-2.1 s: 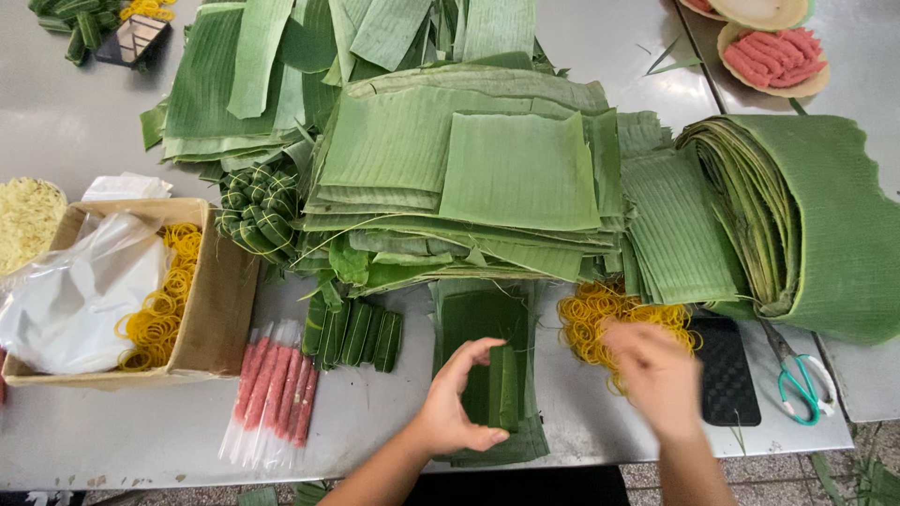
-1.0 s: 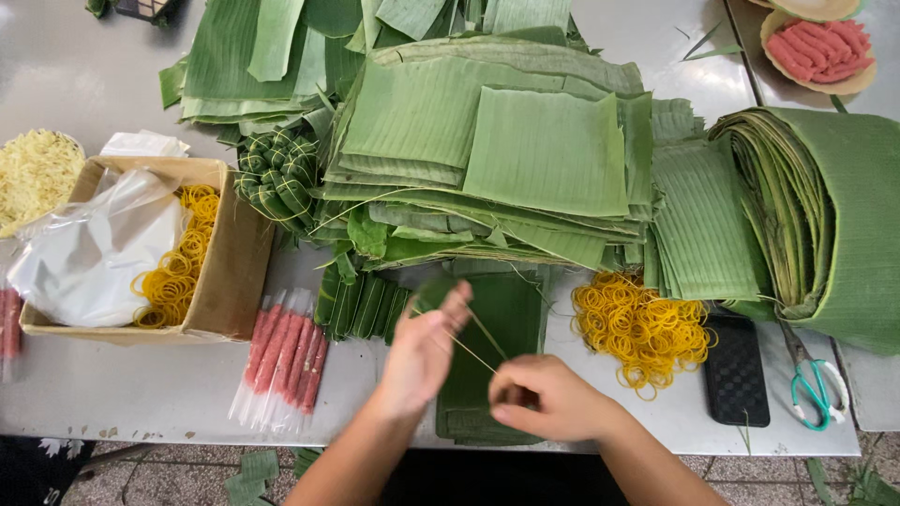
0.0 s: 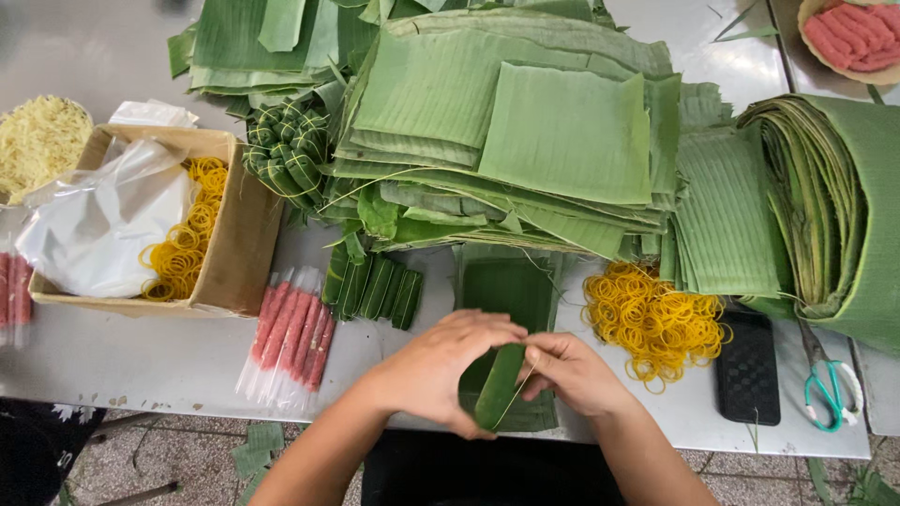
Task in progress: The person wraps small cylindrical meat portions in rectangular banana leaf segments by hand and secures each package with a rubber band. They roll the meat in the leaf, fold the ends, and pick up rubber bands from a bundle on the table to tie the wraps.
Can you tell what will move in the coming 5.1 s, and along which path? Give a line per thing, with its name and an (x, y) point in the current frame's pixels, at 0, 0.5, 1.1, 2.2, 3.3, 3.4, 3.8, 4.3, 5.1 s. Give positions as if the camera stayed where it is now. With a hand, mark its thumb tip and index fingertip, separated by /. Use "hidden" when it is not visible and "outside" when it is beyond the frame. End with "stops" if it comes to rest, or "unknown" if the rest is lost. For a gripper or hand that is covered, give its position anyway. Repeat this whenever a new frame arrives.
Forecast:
dark green rectangular banana leaf: (506, 306) (493, 321) (487, 313) (495, 394) stops
light green square banana leaf: (568, 134) (568, 134) (568, 134) (478, 234) (470, 302) (441, 279) (431, 296) (368, 269) (505, 367)
left hand: (486, 435)/(518, 334) (380, 329)/(385, 281) (475, 330)/(471, 301) (437, 266)/(458, 254) (463, 309)/(465, 299) (424, 295)/(428, 283) (460, 303)/(484, 282) (385, 274)/(382, 257) (502, 354)/(517, 351)
right hand: (529, 347)/(511, 355) (482, 397)/(484, 348) (534, 385)/(531, 357) (519, 333)/(522, 313) (575, 315)/(545, 341) (632, 328)/(604, 368) (523, 347)/(512, 355) (656, 346)/(640, 342) (494, 440)/(478, 400)

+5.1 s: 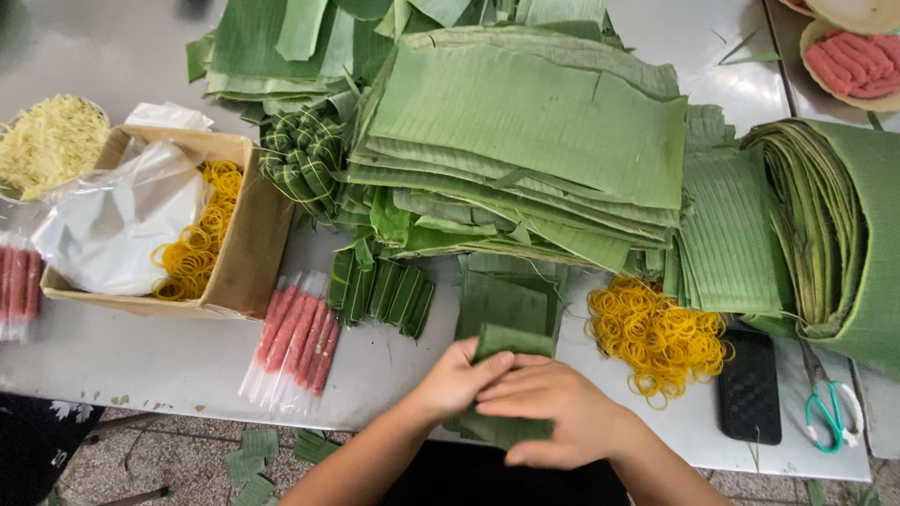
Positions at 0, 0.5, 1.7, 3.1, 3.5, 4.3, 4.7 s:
dark green rectangular banana leaf: (506, 312) (506, 312) (506, 312) (506, 312) (506, 312) (531, 305) (530, 298)
light green square banana leaf: (512, 368) (504, 397) (502, 326) (515, 328) (513, 310) (517, 343) hidden
left hand: (509, 355)/(523, 353) (498, 395)/(490, 389) (468, 360)/(468, 337) (508, 347)/(503, 333) (508, 336)/(504, 319) (508, 348)/(502, 338) (504, 361)/(498, 346)
right hand: (501, 439)/(486, 399) (507, 383)/(501, 362) (509, 377)/(494, 347) (523, 359)/(521, 337) (522, 331)/(522, 314) (528, 355)/(522, 337) (518, 370)/(516, 344)

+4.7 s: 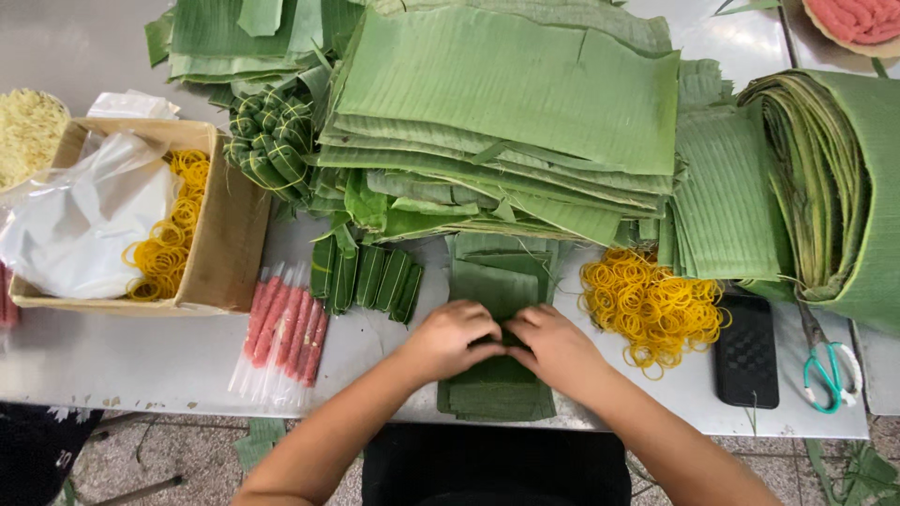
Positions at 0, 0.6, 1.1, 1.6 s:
dark green rectangular banana leaf: (496, 306) (496, 293) (488, 285) (500, 339)
left hand: (494, 350)/(487, 334) (489, 330)/(491, 305) (486, 295)/(478, 266) (495, 332)/(509, 316)
right hand: (509, 357)/(506, 331) (509, 326)/(505, 300) (505, 298)/(501, 263) (520, 390)/(509, 328)

